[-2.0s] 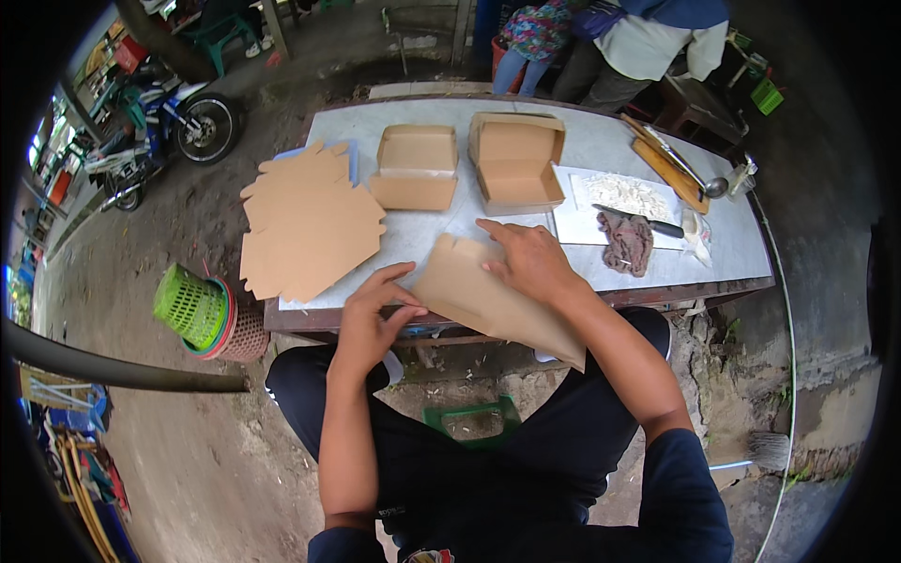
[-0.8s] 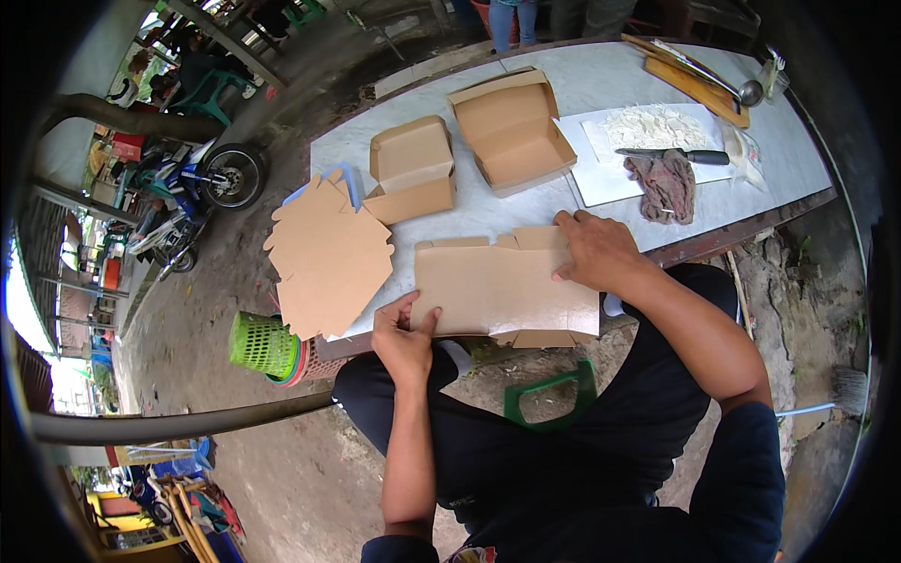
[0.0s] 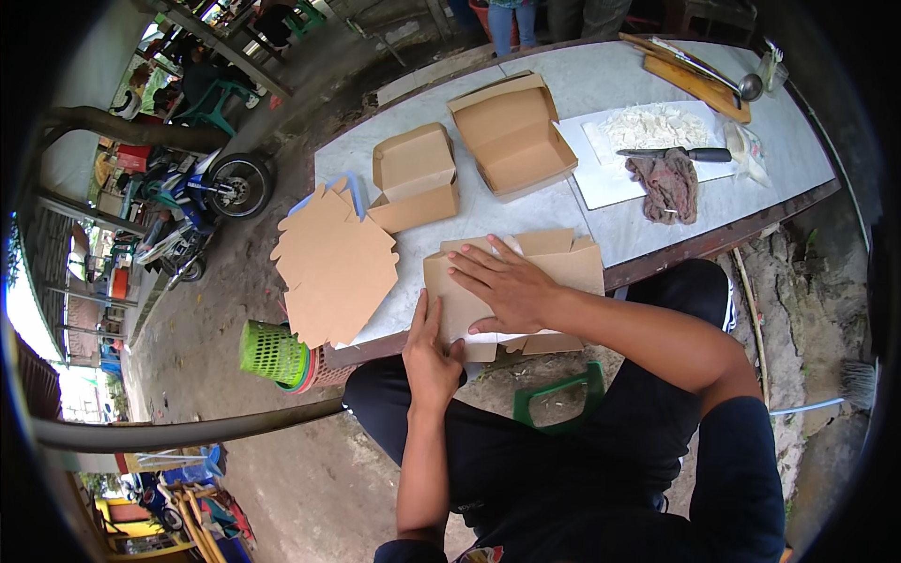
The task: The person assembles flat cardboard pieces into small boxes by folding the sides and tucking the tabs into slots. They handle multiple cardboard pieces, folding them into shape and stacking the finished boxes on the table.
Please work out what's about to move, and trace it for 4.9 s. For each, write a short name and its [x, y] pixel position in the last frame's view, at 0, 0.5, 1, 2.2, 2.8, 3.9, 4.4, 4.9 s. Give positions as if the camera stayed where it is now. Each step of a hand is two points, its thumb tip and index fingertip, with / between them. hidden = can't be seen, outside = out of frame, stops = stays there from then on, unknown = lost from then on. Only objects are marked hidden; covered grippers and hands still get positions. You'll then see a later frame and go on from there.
brown cardboard box blank: [514, 291] [522, 290] [533, 284] [494, 276] [477, 245] [525, 317] [521, 312] [516, 298]
left hand: [460, 344]/[438, 298] [480, 334]/[457, 292] [502, 331]/[466, 298] [413, 289]/[405, 274] [471, 297]/[453, 255] [441, 297]/[464, 272] [461, 300]/[467, 277] [486, 295]/[482, 273]
right hand: [471, 328]/[454, 266] [472, 312]/[452, 257] [464, 311]/[439, 274] [551, 278]/[544, 231] [541, 245]/[537, 206] [549, 246]/[534, 237] [546, 262]/[530, 247] [534, 275]/[518, 249]

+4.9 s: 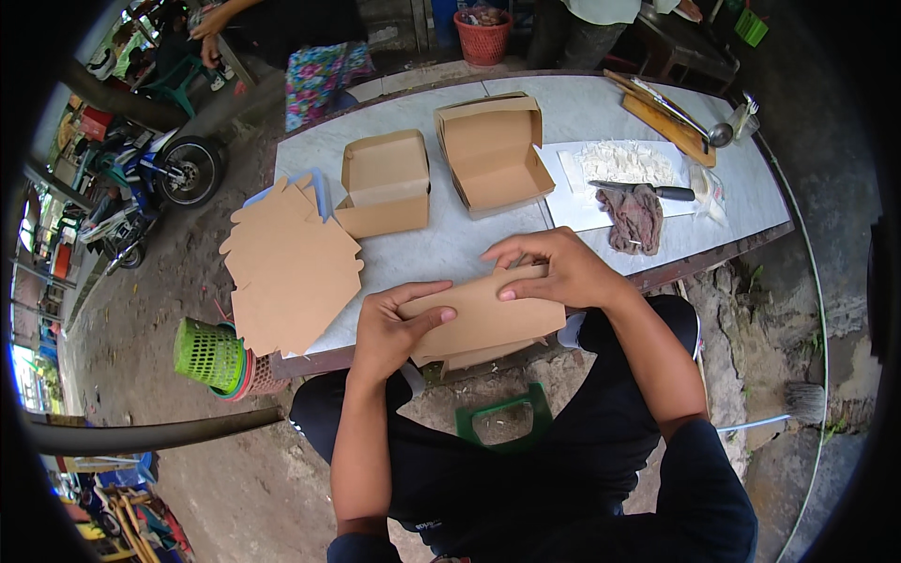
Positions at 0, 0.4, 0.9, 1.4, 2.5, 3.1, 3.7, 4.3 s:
brown cardboard box blank: [483, 317] [478, 319] [483, 324] [472, 286] [468, 284] [462, 328] [470, 363] [477, 402]
left hand: [452, 311]/[448, 288] [452, 305]/[448, 293] [456, 306]/[458, 301] [413, 277]/[419, 277] [400, 300]/[475, 276] [342, 268]/[418, 254] [399, 300]/[409, 285] [421, 362]/[430, 344]
right hand: [505, 295]/[489, 267] [496, 292]/[490, 278] [490, 299]/[491, 292] [516, 245]/[528, 173] [482, 286]/[495, 212] [521, 309]/[475, 241] [515, 289]/[494, 270] [522, 318]/[487, 321]

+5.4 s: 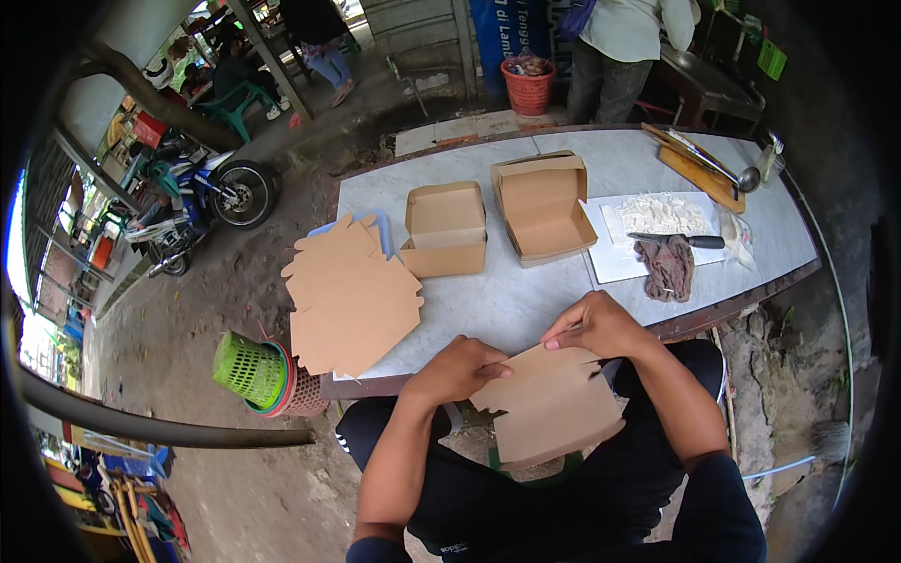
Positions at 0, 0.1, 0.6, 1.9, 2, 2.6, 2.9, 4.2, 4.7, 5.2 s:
brown cardboard box blank: [549, 401] [551, 407] [555, 364] [569, 385] [568, 387] [564, 392] [562, 384] [539, 335] [520, 330] [543, 357]
left hand: [511, 373]/[512, 367] [506, 369]/[505, 364] [512, 367]/[502, 314] [557, 423]/[549, 382] [555, 421]/[548, 379] [536, 390]/[540, 388] [525, 385]/[526, 387] [539, 357]/[464, 288] [427, 355]/[449, 313] [487, 338]/[481, 307]
right hand: [548, 352]/[545, 342] [547, 346]/[541, 321] [559, 321]/[555, 299] [576, 355]/[551, 339] [570, 372]/[552, 335] [560, 355]/[549, 281] [566, 354]/[556, 288] [575, 297]/[567, 284] [586, 276]/[582, 262] [575, 290]/[571, 256]

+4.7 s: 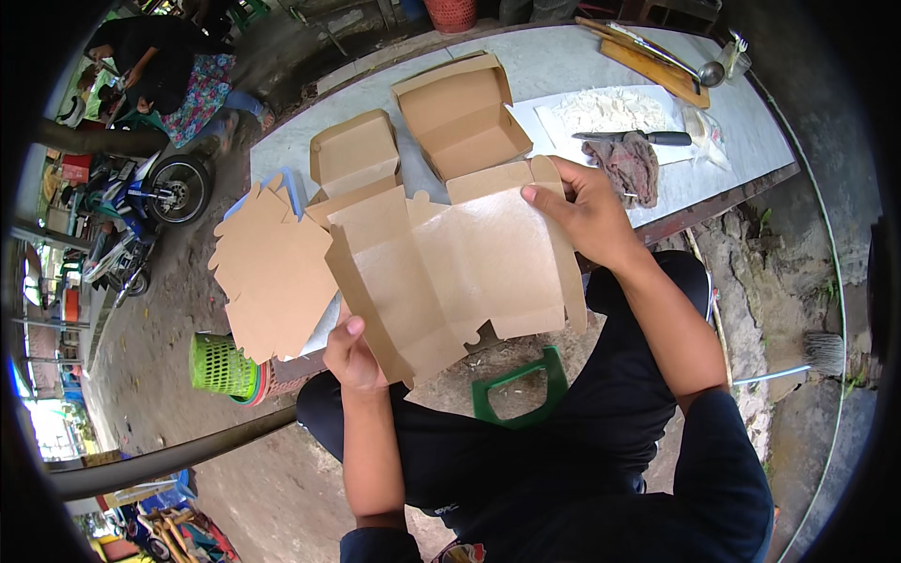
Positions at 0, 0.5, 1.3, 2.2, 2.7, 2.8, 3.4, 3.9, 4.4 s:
brown cardboard box blank: [453, 270] [491, 292] [500, 307] [533, 272] [418, 189] [415, 194] [422, 233] [441, 254] [464, 276]
left hand: [353, 322]/[372, 265] [422, 284]/[410, 249] [437, 287]/[433, 279] [430, 290]/[425, 267] [444, 284]/[438, 278] [441, 289]/[417, 281] [449, 278]/[437, 262] [490, 285]/[479, 267] [508, 280]/[505, 278]
right hand: [523, 192]/[517, 176] [512, 211]/[499, 172] [467, 264]/[462, 248] [475, 281]/[454, 276] [465, 302]/[432, 280] [477, 296]/[439, 271] [482, 285]/[500, 277] [501, 293]/[507, 281] [521, 272]/[518, 251]

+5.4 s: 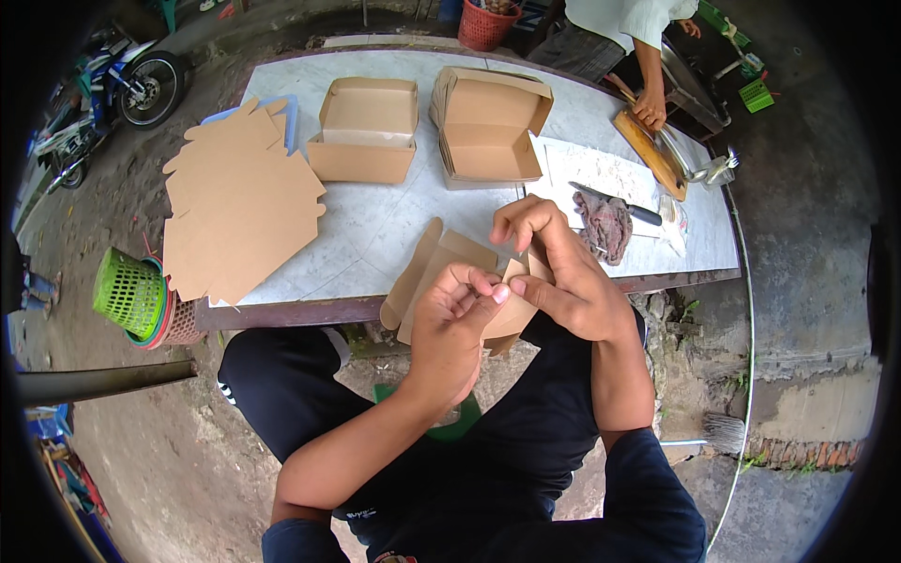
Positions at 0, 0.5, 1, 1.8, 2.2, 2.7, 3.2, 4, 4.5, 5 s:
brown cardboard box blank: [472, 286] [473, 284] [465, 287] [408, 229] [422, 225] [400, 233] [420, 267] [414, 266] [381, 248] [444, 239]
left hand: [500, 290]/[486, 289] [485, 277]/[472, 249] [478, 275]/[465, 249] [426, 266]/[403, 223] [430, 282]/[416, 243] [447, 289]/[432, 267] [440, 290]/[426, 255] [436, 280]/[415, 245] [434, 288]/[415, 266] [428, 351]/[436, 321]
right hand: [515, 285]/[522, 245] [511, 252]/[481, 235] [489, 272]/[463, 216] [452, 282]/[461, 242] [470, 293]/[478, 274] [473, 271]/[481, 253] [485, 251]/[482, 242] [451, 258]/[454, 235] [466, 255]/[463, 235] [517, 259]/[515, 201]

